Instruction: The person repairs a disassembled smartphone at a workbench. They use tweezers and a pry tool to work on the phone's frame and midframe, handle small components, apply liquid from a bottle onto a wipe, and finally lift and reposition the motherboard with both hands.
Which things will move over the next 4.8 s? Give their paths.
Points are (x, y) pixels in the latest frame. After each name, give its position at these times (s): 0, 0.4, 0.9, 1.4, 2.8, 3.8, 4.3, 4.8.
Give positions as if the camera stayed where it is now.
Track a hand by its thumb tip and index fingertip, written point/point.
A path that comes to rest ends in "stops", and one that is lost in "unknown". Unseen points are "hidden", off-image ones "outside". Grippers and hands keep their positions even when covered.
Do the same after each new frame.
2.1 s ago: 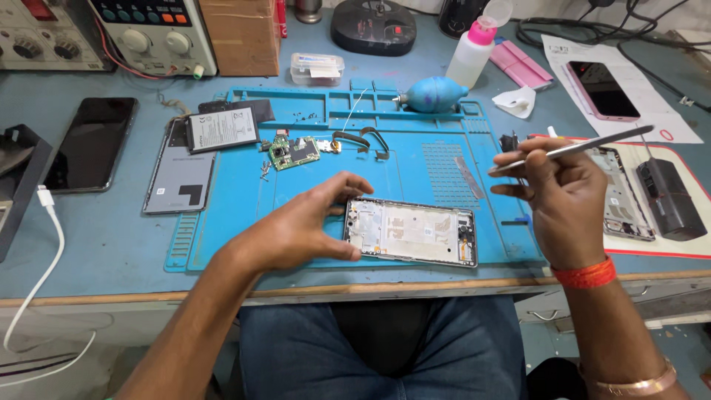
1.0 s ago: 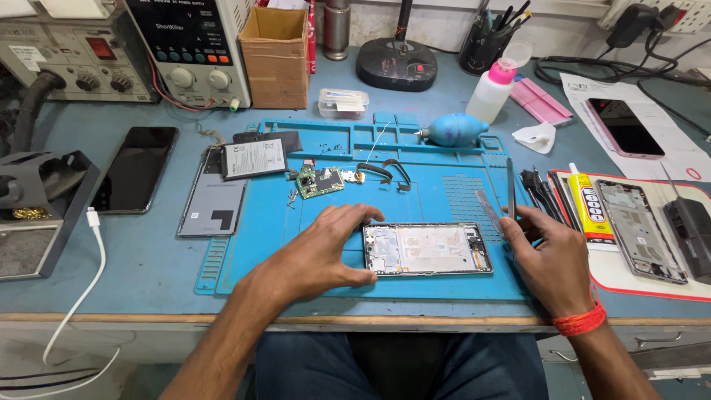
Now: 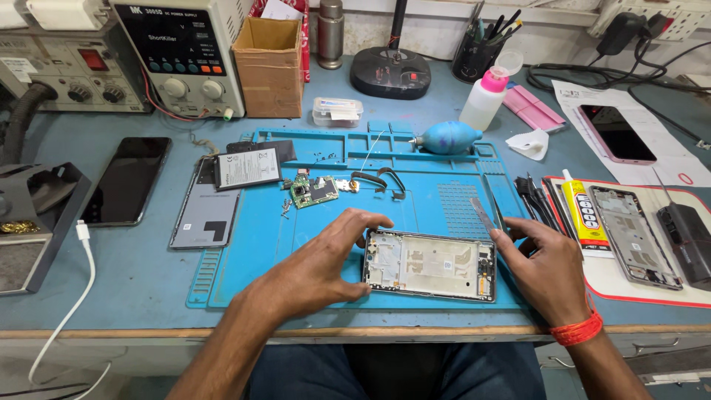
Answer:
open smartphone frame with silver interior: (430, 267) (425, 264) (417, 261) (414, 262) (408, 256) (416, 260) stops
metal tweezers: (497, 213) (495, 214) (488, 218) (482, 222) (468, 230) stops
left hand: (368, 295)/(389, 228) (364, 296)/(383, 227) (352, 297)/(374, 223) (354, 300)/(372, 224) (352, 292)/(363, 221) (349, 291)/(375, 218) (366, 288)/(373, 222) (312, 216)/(299, 164)
right hand: (495, 235)/(507, 221) (496, 235)/(504, 222) (491, 238)/(501, 228) (485, 240)/(494, 230) (475, 244)/(480, 231) (479, 244)/(484, 231) (479, 244)/(485, 231) (485, 237)/(489, 227)

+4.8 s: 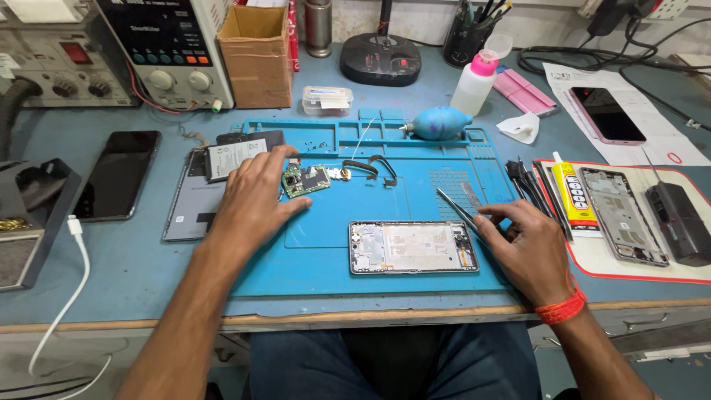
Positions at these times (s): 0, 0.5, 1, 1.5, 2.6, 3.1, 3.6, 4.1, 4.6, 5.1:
green phone motherboard: (306, 180) (307, 180) (308, 178) (363, 187) (432, 209) (467, 214) (465, 219) (466, 219) (451, 217) (448, 209)
left hand: (306, 206)/(291, 154) (295, 202)/(290, 155) (298, 198)/(285, 141) (351, 212)/(333, 156) (400, 242)/(374, 188) (377, 236)/(356, 177) (370, 235)/(357, 186) (371, 259)/(366, 199) (355, 290)/(360, 196) (360, 282)/(363, 187)
right hand: (478, 222)/(482, 212) (477, 221)/(480, 209) (477, 219)/(483, 205) (450, 224)/(484, 170) (457, 215)/(405, 187) (513, 213)/(433, 194) (513, 218)/(429, 197) (513, 218)/(431, 198) (483, 228)/(433, 194) (462, 227)/(440, 183)

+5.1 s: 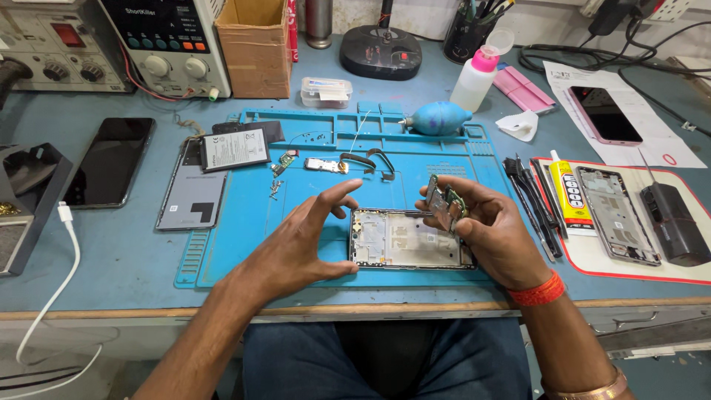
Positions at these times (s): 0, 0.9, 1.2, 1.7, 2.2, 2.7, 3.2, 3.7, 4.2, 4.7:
green phone motherboard: (446, 204) (447, 200) (440, 203) (427, 210) (386, 233) (374, 235) stops
left hand: (355, 276)/(360, 181) (357, 275)/(364, 183) (358, 277)/(365, 184) (356, 277)/(366, 185) (359, 274)/(366, 180) (356, 272)/(365, 179) (357, 272)/(366, 178) (358, 272)/(365, 179) (361, 274)/(365, 181) (372, 226)/(354, 181)
right hand: (459, 223)/(438, 178) (461, 223)/(445, 172) (449, 228)/(450, 172) (429, 246)/(441, 178) (391, 264)/(394, 191) (380, 265)/(376, 196) (378, 267)/(374, 198) (374, 269)/(374, 204) (373, 272)/(372, 216) (370, 269)/(375, 216)

